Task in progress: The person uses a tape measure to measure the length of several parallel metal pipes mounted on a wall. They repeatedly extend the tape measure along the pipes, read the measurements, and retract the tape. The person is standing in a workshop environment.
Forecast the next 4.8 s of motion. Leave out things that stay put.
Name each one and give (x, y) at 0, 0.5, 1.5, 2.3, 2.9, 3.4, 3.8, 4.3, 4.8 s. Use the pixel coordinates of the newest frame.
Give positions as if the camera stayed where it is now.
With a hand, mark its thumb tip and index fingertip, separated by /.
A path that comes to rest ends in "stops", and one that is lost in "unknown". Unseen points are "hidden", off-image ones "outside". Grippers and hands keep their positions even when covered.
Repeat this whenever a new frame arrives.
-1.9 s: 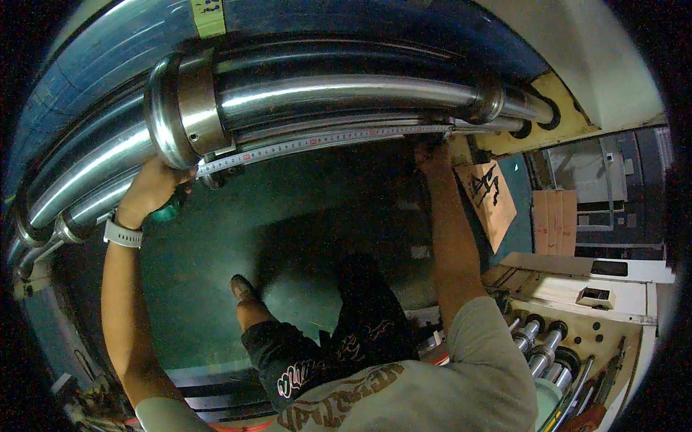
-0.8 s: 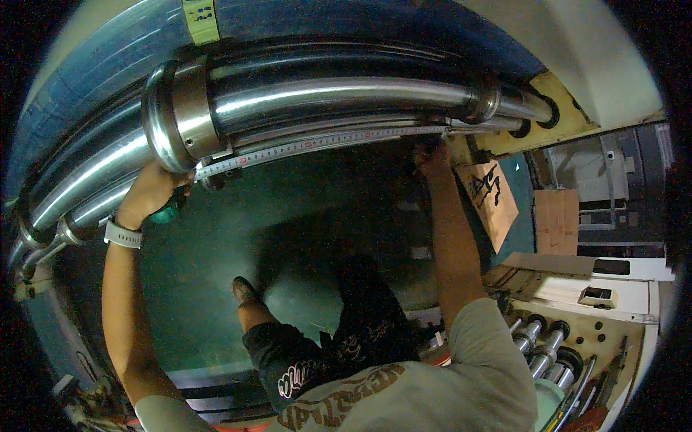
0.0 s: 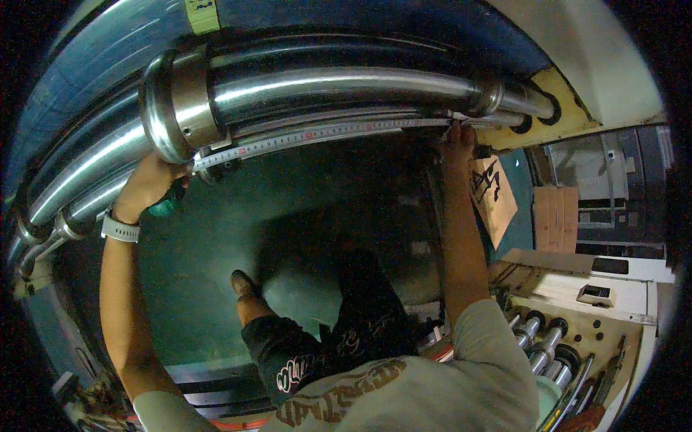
green tape measure: (166, 202) (183, 191) (188, 187) (189, 189) (195, 183) (163, 207) (178, 245) (205, 233) (195, 210)
left hand: (186, 165)/(184, 166) (189, 164)/(193, 162) (195, 162)/(196, 162) (196, 165)/(195, 164) (198, 164)/(199, 158) (181, 171)/(179, 171) (182, 232)/(181, 235) (190, 222)/(191, 226) (186, 199)/(188, 199)
right hand: (465, 129)/(459, 125) (464, 127)/(458, 119) (462, 130)/(452, 129) (463, 131)/(454, 129) (464, 125)/(458, 120) (450, 127)/(442, 120) (434, 151)/(436, 141) (441, 132)/(442, 131) (446, 126)/(450, 130)

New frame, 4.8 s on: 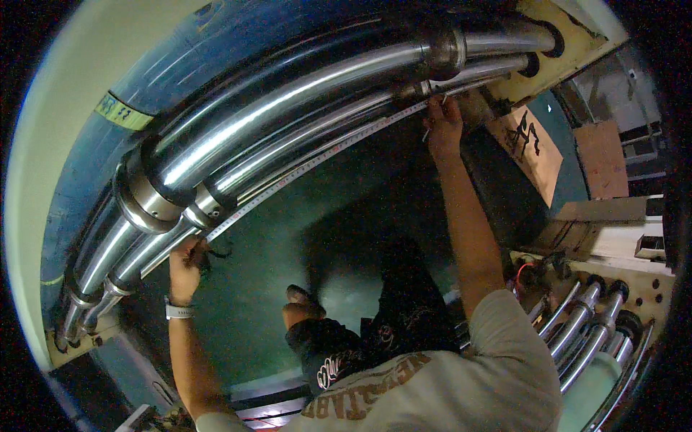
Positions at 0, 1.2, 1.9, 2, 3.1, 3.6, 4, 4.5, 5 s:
green tape measure: (199, 257) (215, 217) (200, 245) (200, 246) (204, 213) (206, 210) (191, 239) (189, 244) (190, 245)
metal hex key: (429, 127) hidden hidden hidden hidden hidden hidden (405, 144) (403, 144)
left hand: (200, 245)/(202, 244) (191, 215)/(196, 212) (197, 214)/(201, 209) (196, 216)/(201, 213) (191, 208)/(195, 203) (190, 209)/(191, 205) (193, 213)/(192, 211) (193, 219)/(192, 215) (195, 219)/(193, 217)
right hand: (432, 99)/(438, 103) (462, 96)/(467, 92) (451, 96)/(444, 96) (448, 95)/(441, 95) (450, 94)/(436, 89) (453, 94)/(437, 90) (446, 104)/(431, 103) (433, 106)/(412, 105) (432, 107)/(414, 106)

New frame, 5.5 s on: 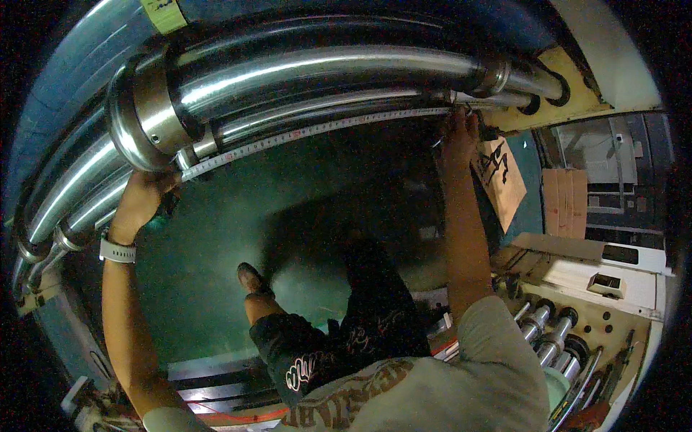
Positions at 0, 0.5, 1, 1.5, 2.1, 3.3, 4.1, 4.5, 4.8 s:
green tape measure: (166, 205) (176, 201) (182, 189) (182, 186) (165, 205) (162, 212) (162, 214) (163, 214) (173, 201)
left hand: (173, 176)/(171, 171) (182, 171)/(185, 167) (188, 163)/(189, 157) (186, 163)/(190, 161) (181, 169)/(182, 163) (176, 176)/(173, 168) (175, 177)/(173, 170) (179, 175)/(176, 168) (181, 167)/(183, 164)
right hand: (459, 117)/(462, 111) (455, 108)/(454, 104) (462, 106)/(451, 108) (462, 107)/(455, 109) (468, 104)/(454, 101) (444, 107)/(429, 111) (450, 115)/(439, 114) (459, 108)/(458, 108) (455, 109)/(458, 105)

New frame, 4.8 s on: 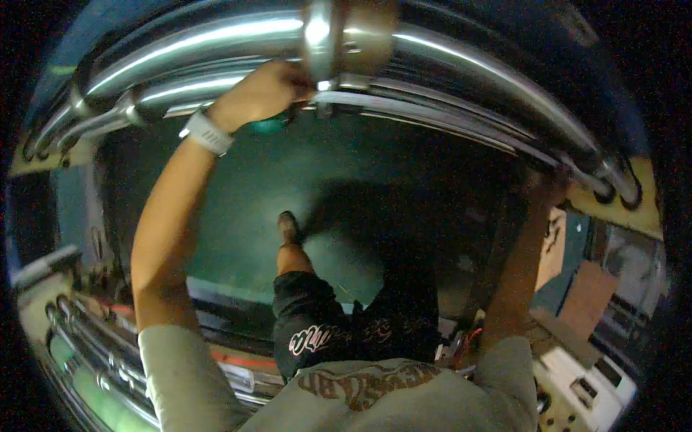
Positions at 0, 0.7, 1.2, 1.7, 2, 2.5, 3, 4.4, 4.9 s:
green tape measure: (271, 121) (297, 111) (301, 107) (286, 194) (258, 250) (267, 249) (267, 258) (85, 185) (71, 120)
metal hex key: hidden hidden hidden hidden (548, 166) (554, 168) (528, 169) hidden (378, 62)
left hand: (312, 91)/(312, 89) (324, 88)/(322, 90) (325, 88)/(323, 84) (307, 189)/(294, 190) (281, 242)/(272, 239) (291, 236)/(280, 237) (286, 247)/(280, 246) (95, 180)/(95, 182) (89, 112)/(92, 113)
right hand: (552, 165)/(555, 163) (557, 167)/(565, 163) (554, 167)/(559, 161) (556, 189)/(557, 180) (545, 180)/(543, 172) (552, 179)/(561, 164) (529, 173)/(512, 172) (395, 90)/(396, 85) (381, 50)/(381, 59)

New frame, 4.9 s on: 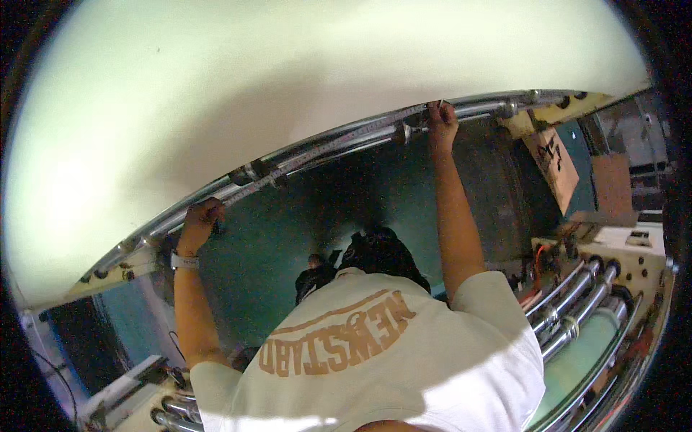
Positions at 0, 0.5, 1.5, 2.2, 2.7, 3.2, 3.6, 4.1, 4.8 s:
green tape measure: (214, 216) (201, 213) (208, 202) (209, 203) (241, 233) (228, 330) (204, 304) (185, 317) (183, 321)
metal hex key: (435, 110) hidden hidden hidden (450, 132) (314, 148) (211, 173) (137, 201) (136, 198)
left hand: (220, 209)/(222, 210) (213, 192)/(210, 190) (212, 181)/(215, 182) (215, 176)/(217, 179) (235, 229)/(236, 229) (227, 313)/(229, 312) (203, 296)/(204, 295) (185, 313)/(186, 313) (184, 315)/(186, 315)
right hand: (433, 104)/(435, 108) (436, 107)/(437, 107) (445, 104)/(444, 103) (449, 106)/(448, 106) (444, 131)/(436, 125) (222, 207)/(219, 197) (130, 205)/(131, 194) (130, 198)/(129, 184) (127, 197)/(129, 181)

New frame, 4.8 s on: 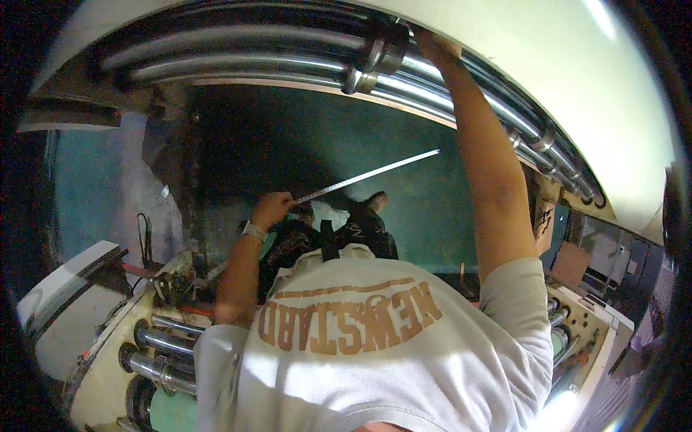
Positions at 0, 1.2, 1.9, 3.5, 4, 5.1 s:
green tape measure: (281, 210) (288, 178) (329, 140) (396, 101) (407, 84) (371, 77)
metal hex key: (411, 30) (442, 88) (437, 89) hidden (536, 153) (536, 156)
large steel shaft collar: (385, 45) (425, 73) (427, 75) (460, 88) (463, 83) (463, 83)
left hand: (293, 201)/(289, 202) (303, 169)/(297, 169) (344, 136)/(337, 134) (408, 102)/(400, 97) (408, 78)/(395, 79) (423, 72)/(411, 74)
right hand: (410, 18)/(421, 10) (443, 96)/(443, 89) (439, 82)/(438, 70) (459, 109)/(463, 100) (543, 149)/(540, 148) (546, 146)/(544, 150)

